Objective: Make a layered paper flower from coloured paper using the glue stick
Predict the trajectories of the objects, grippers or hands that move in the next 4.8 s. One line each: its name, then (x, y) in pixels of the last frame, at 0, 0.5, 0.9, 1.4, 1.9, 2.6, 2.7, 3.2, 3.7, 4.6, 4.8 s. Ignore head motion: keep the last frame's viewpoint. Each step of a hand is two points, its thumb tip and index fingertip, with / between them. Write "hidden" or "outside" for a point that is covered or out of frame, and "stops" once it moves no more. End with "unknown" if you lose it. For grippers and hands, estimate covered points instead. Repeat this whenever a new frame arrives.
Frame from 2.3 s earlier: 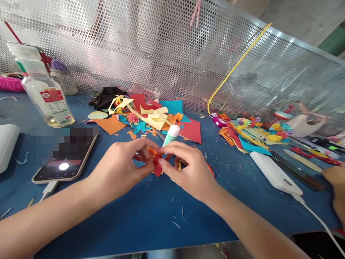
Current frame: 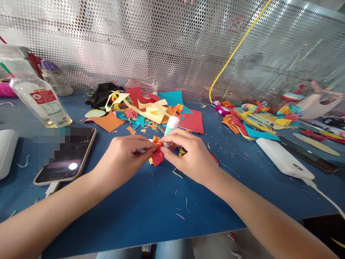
red and orange folded paper flower: (157, 152) (156, 153) (157, 154) (160, 153) (162, 144) (158, 140) (157, 140) (162, 136) (160, 138) (158, 154) (158, 154)
left hand: (155, 148)/(158, 150) (155, 150)/(155, 152) (155, 153)/(158, 152) (158, 152)/(160, 155) (159, 153)/(160, 151) (147, 141)/(150, 140) (146, 140)/(150, 140) (150, 146)/(148, 134) (150, 148)/(155, 144) (156, 150)/(158, 153) (157, 153)/(159, 153)
right hand: (164, 147)/(159, 143) (162, 147)/(159, 151) (162, 144)/(157, 148) (165, 149)/(161, 150) (168, 149)/(164, 153) (172, 141)/(167, 133) (167, 147)/(165, 128) (158, 158)/(163, 122) (158, 159)/(163, 129) (161, 149)/(161, 149) (162, 149)/(161, 151)

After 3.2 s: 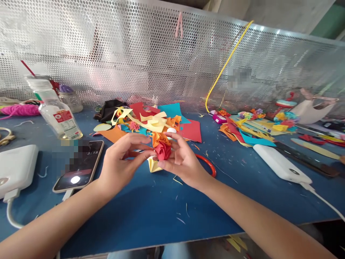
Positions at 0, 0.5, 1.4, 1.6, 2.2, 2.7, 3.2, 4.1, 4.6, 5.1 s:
red and orange folded paper flower: (162, 146) (160, 148) (159, 162) (159, 161) (170, 151) (168, 156) (163, 155) (161, 158) (159, 160) (158, 160)
yellow folded paper flower: (154, 165) (154, 165) (154, 165) (154, 165) (156, 166) (165, 171) (165, 171) (166, 174) (165, 177) (163, 177)
left hand: (152, 154)/(150, 145) (152, 157)/(156, 153) (158, 159)/(160, 161) (159, 161)/(160, 161) (160, 164)/(154, 162) (162, 167)/(164, 164) (162, 164)/(161, 154) (164, 166)/(165, 163) (165, 168)/(163, 168) (162, 168)/(161, 171)
right hand: (159, 165)/(163, 135) (159, 165)/(163, 140) (162, 158)/(162, 157) (163, 157)/(162, 159) (173, 148)/(171, 149) (171, 152)/(168, 154) (166, 156)/(165, 162) (167, 164)/(167, 169) (166, 165)/(165, 168) (167, 164)/(167, 170)

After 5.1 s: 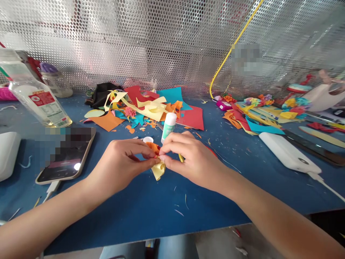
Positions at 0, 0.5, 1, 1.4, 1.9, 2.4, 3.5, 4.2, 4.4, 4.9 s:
red and orange folded paper flower: (154, 150) (152, 148) (150, 135) (156, 136) (157, 137) (150, 141) (153, 141) (155, 144) (154, 145) (151, 145)
yellow folded paper flower: (158, 170) (156, 169) (157, 152) (160, 158) (160, 160) (155, 158) (159, 159) (162, 160) stops
left hand: (158, 159)/(157, 161) (158, 156)/(157, 158) (151, 146)/(149, 143) (152, 156)/(157, 147) (153, 155)/(155, 149) (152, 152)/(153, 151) (155, 156)/(158, 153) (158, 149)/(163, 147) (153, 146)/(153, 137) (152, 145)/(152, 140)
right hand: (163, 154)/(163, 161) (161, 156)/(161, 159) (167, 136)/(162, 131) (162, 142)/(155, 126) (162, 141)/(153, 128) (159, 152)/(162, 152) (162, 152)/(161, 153) (165, 149)/(164, 153) (165, 153)/(165, 156) (166, 155)/(166, 159)

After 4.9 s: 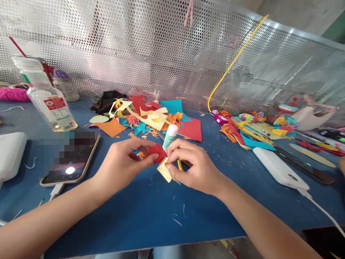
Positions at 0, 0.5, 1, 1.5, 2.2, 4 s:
red and orange folded paper flower: (155, 153) (145, 146) (148, 146) (147, 145) (148, 148) (155, 163)
yellow folded paper flower: (165, 170) (157, 161) (156, 163) (156, 163) (163, 168) (166, 156)
white and green glue stick: (170, 137) (170, 137) (168, 136) (192, 133) (175, 163) hidden
left hand: (157, 154)/(157, 149) (147, 148)/(148, 143) (148, 146)/(149, 140) (148, 145)/(148, 139) (147, 148)/(150, 142) (164, 161)/(162, 160)
right hand: (169, 164)/(169, 168) (153, 171)/(153, 166) (177, 137)/(164, 132) (183, 138)/(182, 124) (168, 177)/(167, 153) unknown

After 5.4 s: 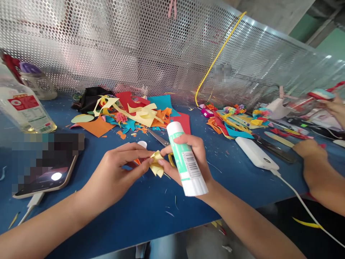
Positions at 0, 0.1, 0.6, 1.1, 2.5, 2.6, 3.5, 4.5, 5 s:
red and orange folded paper flower: (137, 162) (138, 162) (142, 163) (134, 162) (144, 160) (144, 159) (142, 170) (146, 163) (147, 160)
yellow folded paper flower: (156, 164) (157, 163) (164, 162) (158, 162) (153, 162) (152, 162) (160, 168) (143, 177) (147, 198)
white and green glue stick: (186, 159) (190, 161) (202, 171) (210, 174) (180, 167) (178, 166) (192, 164) (179, 158) (174, 157)
left hand: (150, 162)/(157, 157) (149, 163)/(156, 157) (148, 167)/(160, 159) (148, 163)/(154, 157) (154, 168)/(153, 172) (155, 170)/(150, 173) (153, 172)/(164, 163) (157, 166)/(155, 166) (161, 184)/(155, 182)
right hand: (161, 164)/(175, 142) (163, 164)/(180, 145) (167, 169)/(201, 157) (166, 178)/(207, 162) (158, 169)/(168, 151) (158, 171)/(167, 151) (167, 162)/(187, 152) (157, 172)/(171, 146) (158, 179)/(164, 146)

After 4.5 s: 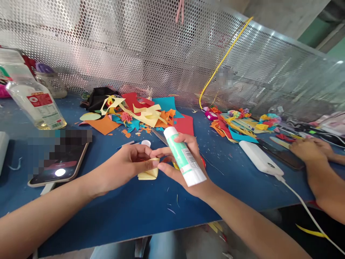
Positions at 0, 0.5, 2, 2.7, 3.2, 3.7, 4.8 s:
yellow folded paper flower: (148, 171) (151, 192) (162, 183) (157, 188) (155, 195) stops
white and green glue stick: (183, 156) (178, 155) (170, 172) (195, 165) (168, 167) (172, 173) (175, 175)
left hand: (162, 163)/(159, 164) (164, 180)/(158, 179) (166, 215)/(164, 204) (169, 233)/(166, 192) outside/(167, 193) outside/(168, 194) outside/(168, 196)
right hand: (161, 169)/(176, 144) (162, 175)/(169, 144) (166, 183)/(159, 162) (175, 168)/(173, 157) (156, 178)/(168, 182) (157, 183)/(162, 180) (161, 185)/(162, 177)

